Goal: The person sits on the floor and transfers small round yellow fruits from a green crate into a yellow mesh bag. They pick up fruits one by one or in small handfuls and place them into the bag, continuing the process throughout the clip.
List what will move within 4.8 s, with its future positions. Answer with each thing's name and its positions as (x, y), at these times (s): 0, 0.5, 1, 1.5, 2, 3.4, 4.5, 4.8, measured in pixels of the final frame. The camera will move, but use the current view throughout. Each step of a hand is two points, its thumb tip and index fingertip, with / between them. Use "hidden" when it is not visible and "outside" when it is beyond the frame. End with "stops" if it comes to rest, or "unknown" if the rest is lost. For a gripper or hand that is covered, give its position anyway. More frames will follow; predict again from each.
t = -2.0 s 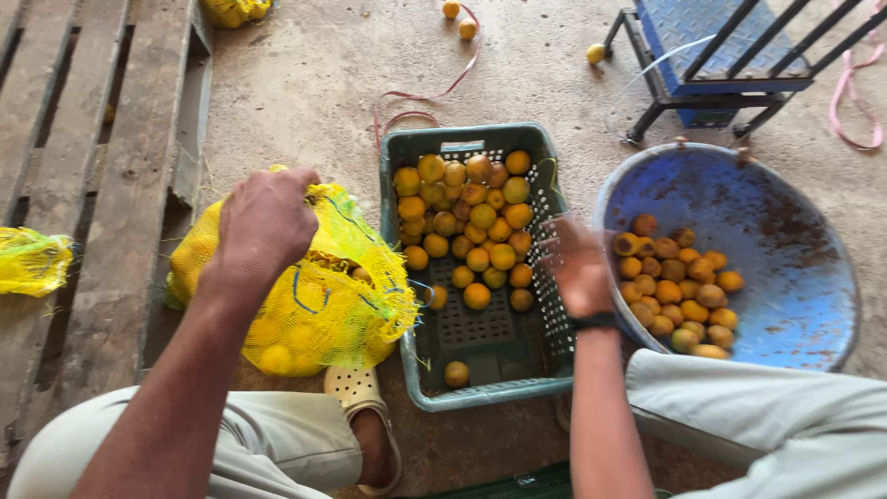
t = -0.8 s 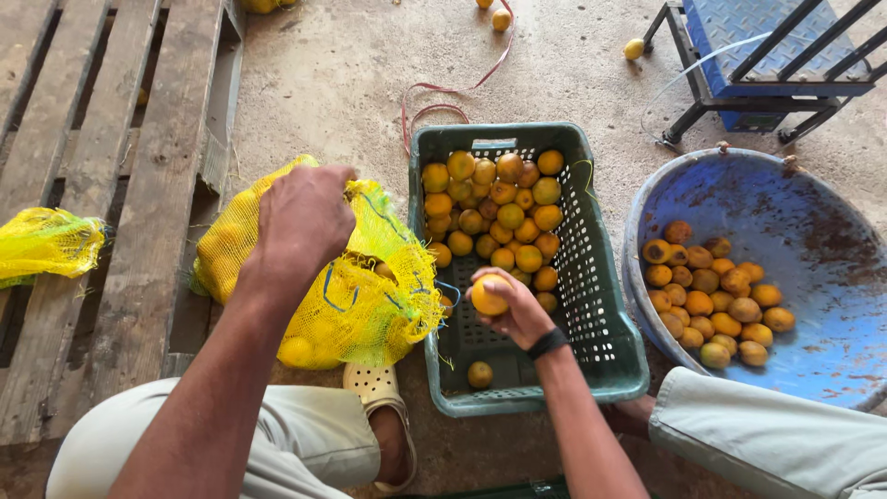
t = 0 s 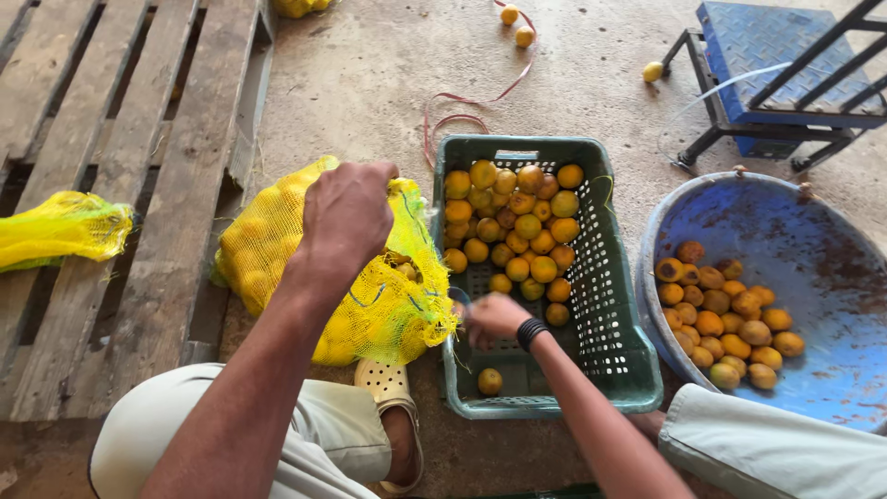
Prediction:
yellow mesh bag of fruit: (337, 273) (345, 252) (341, 259) (347, 254) (350, 252) (341, 274) (346, 278) (349, 270)
round brownish-yellow fruit: (489, 381) (495, 323) (501, 271) (552, 263) (742, 313) hidden hidden hidden
round yellow fruit: hidden hidden hidden hidden hidden (516, 255) (595, 267) (797, 371)
left hand: (368, 189)/(391, 178) (374, 185)/(385, 185) (370, 187)/(380, 189) (373, 185)/(382, 186) (373, 188)/(385, 184) (366, 194)/(375, 189) (372, 199)/(383, 193) (368, 204)/(384, 188)
right hand: (458, 313)/(468, 329) (484, 381)/(484, 370) (515, 270)/(497, 262) (567, 252)/(550, 251) (526, 241)/(518, 240) (513, 279)/(530, 221) (618, 267)/(619, 246) (714, 307)/(685, 253)

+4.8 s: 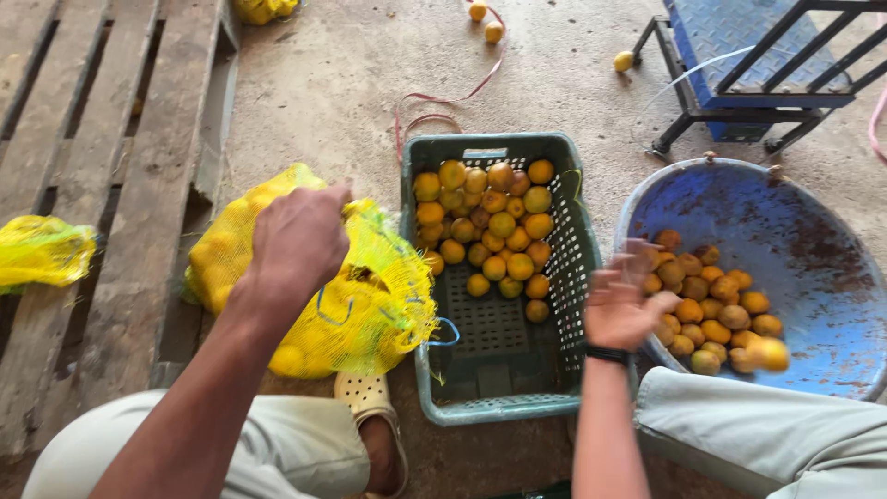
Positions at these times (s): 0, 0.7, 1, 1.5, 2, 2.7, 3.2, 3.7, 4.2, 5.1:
yellow mesh bag of fruit: (313, 280) (317, 243) (311, 256) (307, 278) (304, 288) (296, 286) (314, 278) (308, 263) (311, 266) (306, 276)
round yellow fruit: (769, 355) (686, 292) stops
round yellow fruit: hidden hidden (479, 272) (535, 293) (547, 358) stops
round yellow fruit: hidden hidden hidden (502, 244) (495, 275) hidden hidden hidden hidden hidden
round yellow fruit: hidden hidden hidden hidden hidden (521, 265) (521, 265) (513, 264) (517, 245) hidden
left hand: (329, 214)/(346, 196) (347, 198)/(355, 197) (345, 202)/(355, 204) (357, 212)/(368, 212) (364, 219)/(373, 219) (355, 218)/(371, 211) (344, 227)/(360, 218) (361, 222)/(372, 217) (365, 222)/(372, 220) (358, 223)/(380, 209)
right hand: (682, 297)/(652, 246) (487, 300)/(480, 272) (470, 278)/(489, 256) (573, 258)/(528, 237) (517, 254)/(490, 246) (444, 255)/(395, 260) (544, 257)/(547, 247) (516, 286)/(508, 255) (538, 235)/(507, 234) (415, 262)/(384, 257)

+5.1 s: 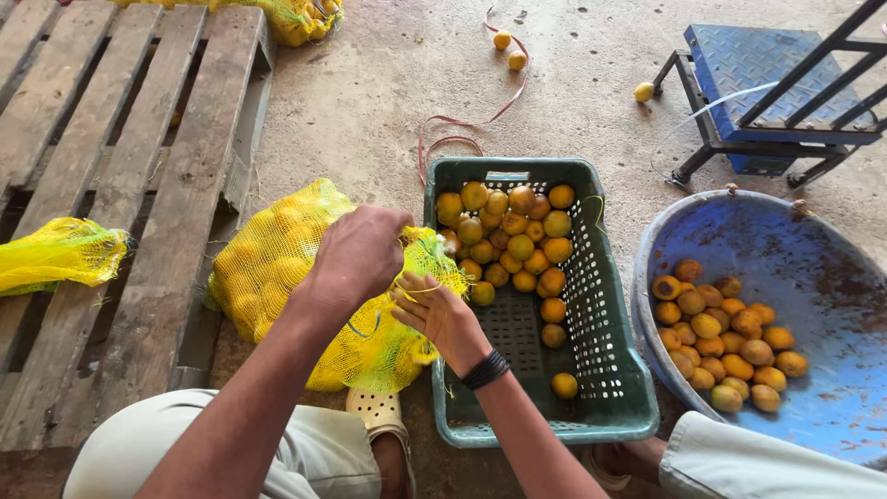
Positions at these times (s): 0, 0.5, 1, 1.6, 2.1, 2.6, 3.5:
yellow mesh bag of fruit: (333, 288) (330, 275) (338, 253) (340, 251) (338, 252) (334, 268) (328, 288)
round pale orange fruit: hidden hidden hidden hidden hidden (510, 281) (736, 344)
left hand: (385, 239)/(407, 226) (328, 211)/(343, 190) (336, 207)/(350, 184) (329, 217)/(345, 193) (333, 222)/(349, 201) (346, 212)/(363, 193) (348, 225)/(365, 208)
right hand: (436, 279)/(405, 272) (505, 267)/(507, 260) (491, 263)/(490, 240) (494, 250)/(492, 236) (495, 244)/(497, 240) (516, 276)/(513, 271) (673, 293)/(621, 256)

